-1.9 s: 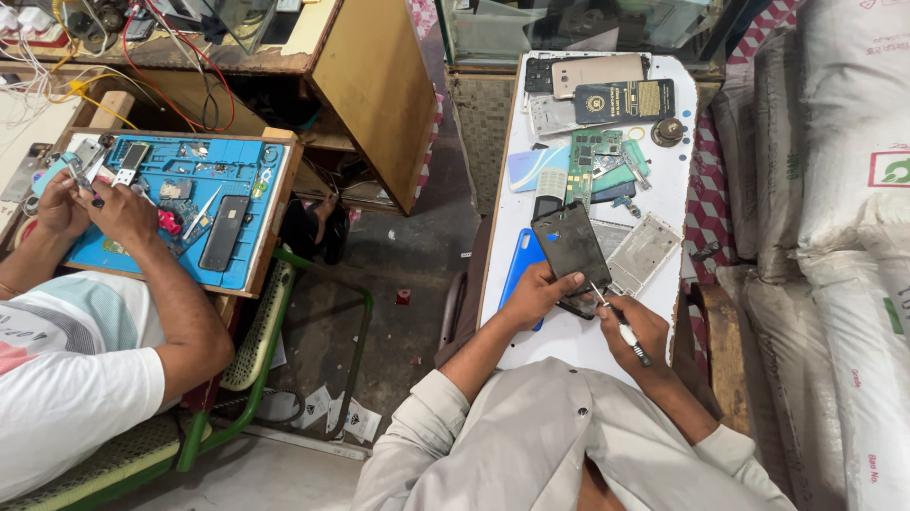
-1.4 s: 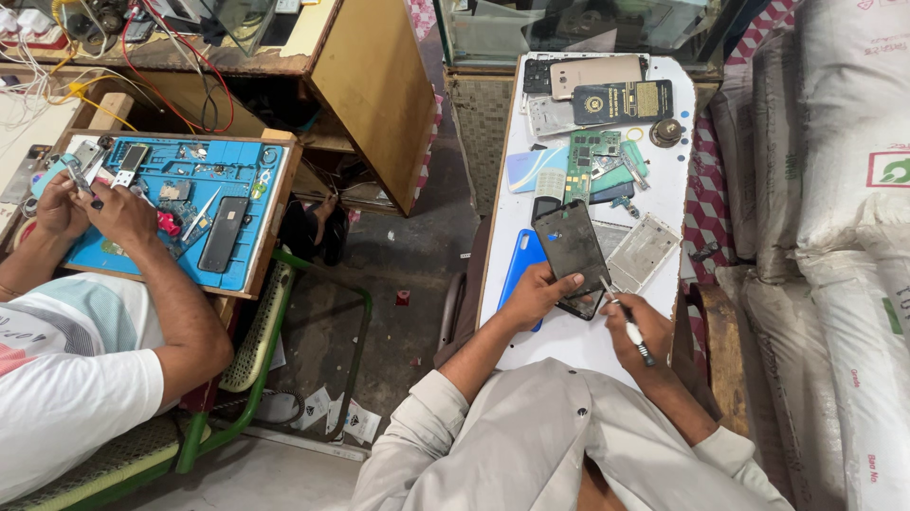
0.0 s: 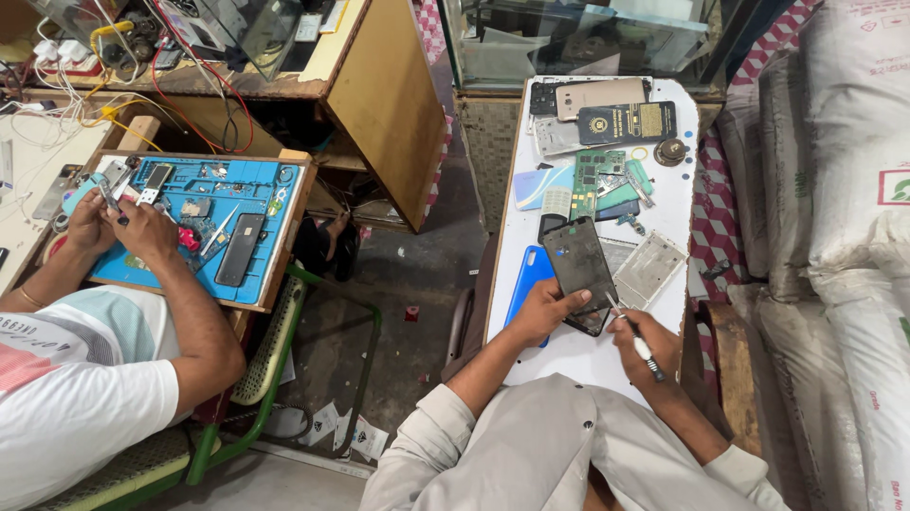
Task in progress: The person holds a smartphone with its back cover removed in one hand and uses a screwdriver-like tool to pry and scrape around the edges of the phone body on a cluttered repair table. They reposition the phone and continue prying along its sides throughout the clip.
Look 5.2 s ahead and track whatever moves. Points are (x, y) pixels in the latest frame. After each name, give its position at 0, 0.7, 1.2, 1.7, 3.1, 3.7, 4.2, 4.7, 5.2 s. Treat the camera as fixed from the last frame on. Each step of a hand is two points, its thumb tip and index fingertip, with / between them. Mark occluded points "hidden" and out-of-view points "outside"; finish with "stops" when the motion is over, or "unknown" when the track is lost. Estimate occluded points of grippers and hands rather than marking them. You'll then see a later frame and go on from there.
left hand: (586, 294)/(594, 293) (588, 295)/(596, 295) (584, 293)/(600, 283) (580, 286)/(593, 270) (577, 286)/(589, 261) (580, 292)/(594, 273) stops

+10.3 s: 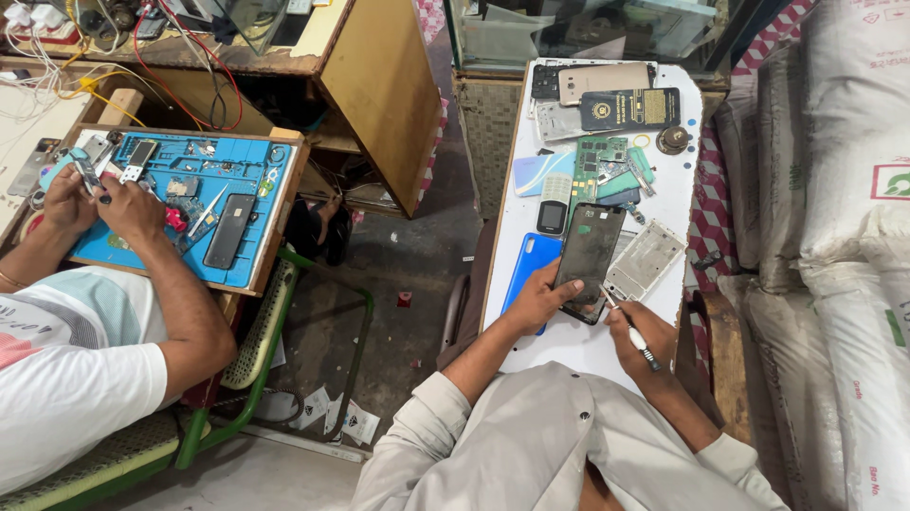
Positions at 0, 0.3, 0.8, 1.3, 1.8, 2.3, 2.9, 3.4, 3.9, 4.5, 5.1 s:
left hand: (580, 282)/(588, 268) (582, 285)/(589, 272) (581, 282)/(588, 271) (581, 284)/(589, 268) (580, 287)/(587, 271) (580, 283)/(588, 281) (578, 279)/(582, 294) (579, 276)/(586, 287) (581, 282)/(587, 281) stops

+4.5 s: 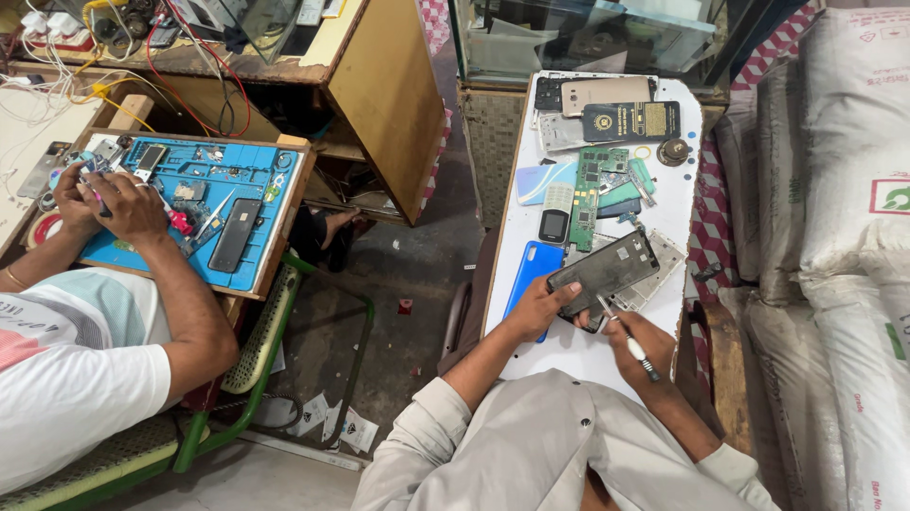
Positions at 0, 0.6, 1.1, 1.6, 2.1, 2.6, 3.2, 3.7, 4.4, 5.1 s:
white and black screwdriver: (633, 343) (626, 346) (646, 334) (654, 329) (631, 339) (652, 330) (637, 339) (647, 334) (634, 338) (655, 330)
left hand: (579, 285)/(588, 289) (578, 283)/(588, 288) (575, 284)/(586, 291) (574, 284)/(585, 290) (574, 285)/(585, 292) (575, 285)/(587, 290) (571, 291)/(577, 301) (564, 288)/(579, 296) (557, 287)/(572, 294) (568, 284)/(575, 272)
right hand: (613, 322)/(614, 315) (606, 326)/(606, 317) (630, 310)/(624, 304) (639, 305)/(635, 299) (612, 319)/(617, 313) (635, 305)/(634, 299) (623, 313)/(626, 312) (638, 309)/(639, 304) (622, 315)/(623, 311) (645, 305)/(641, 289)

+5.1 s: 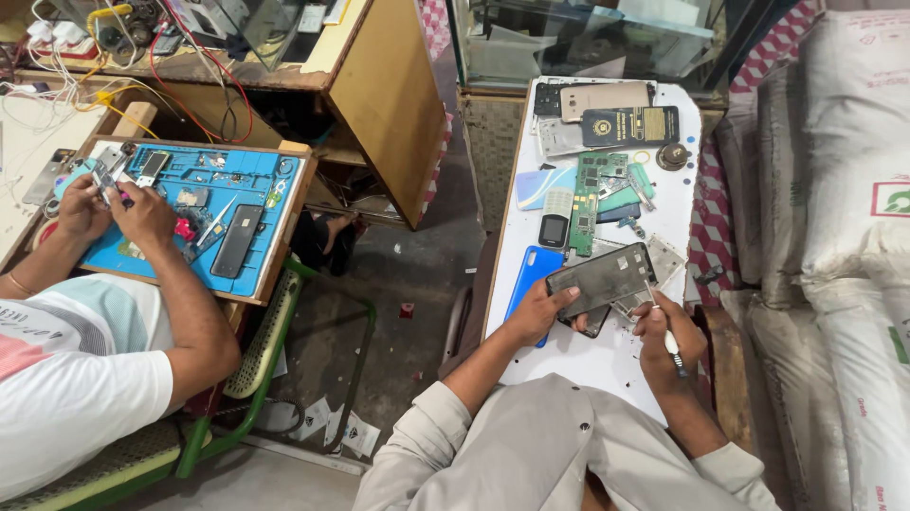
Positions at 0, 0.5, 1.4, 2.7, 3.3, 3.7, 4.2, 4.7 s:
dark grey smartphone body: (601, 280) (605, 278) (685, 280) (625, 214) (634, 218) stops
white and black screwdriver: (667, 335) (688, 337) (747, 331) (667, 244) (678, 297) (675, 318) (671, 314) (673, 324)
left hand: (576, 289)/(583, 276) (576, 289)/(586, 286) (595, 310)/(591, 267) (558, 327)/(530, 271) (539, 319)/(528, 273) (537, 324)/(534, 284) (532, 322)/(528, 290) (526, 327)/(527, 296)
right hand: (656, 310)/(651, 293) (674, 315)/(679, 298) (724, 304)/(745, 290) (643, 223)/(662, 211) (657, 267)/(662, 260) (652, 301)/(664, 284) (646, 300)/(659, 280) (646, 304)/(659, 290)

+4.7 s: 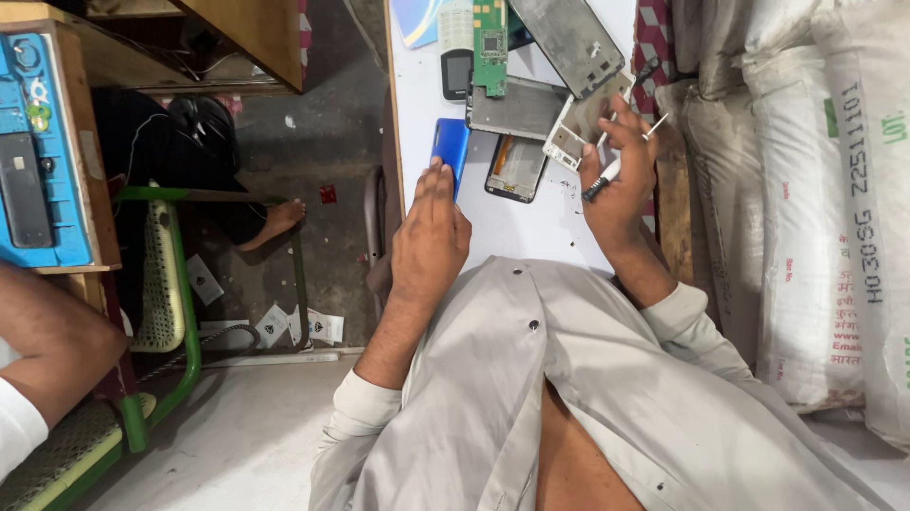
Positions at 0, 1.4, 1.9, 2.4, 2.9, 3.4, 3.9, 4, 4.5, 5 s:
white and black screwdriver: (617, 165) (588, 158) (586, 154) (592, 147) (591, 144) (595, 147) (614, 154) stops
blue phone back cover: (446, 163) (415, 186) (398, 181) (423, 198) (421, 207) (410, 217) stops
left hand: (450, 208)/(443, 170) (393, 195)/(388, 171) (396, 173)/(370, 144) (434, 177)/(400, 157) (425, 177)/(404, 154) (423, 175)/(398, 156) (450, 187)/(436, 184) (463, 225)/(448, 219) outside outside
right hand: (585, 146)/(600, 124) (552, 164)/(565, 136) (551, 156)/(563, 125) (544, 162)/(564, 115) (540, 165)/(562, 117) (541, 161)/(567, 117) (574, 142)/(589, 122) (581, 141)/(593, 124) stops

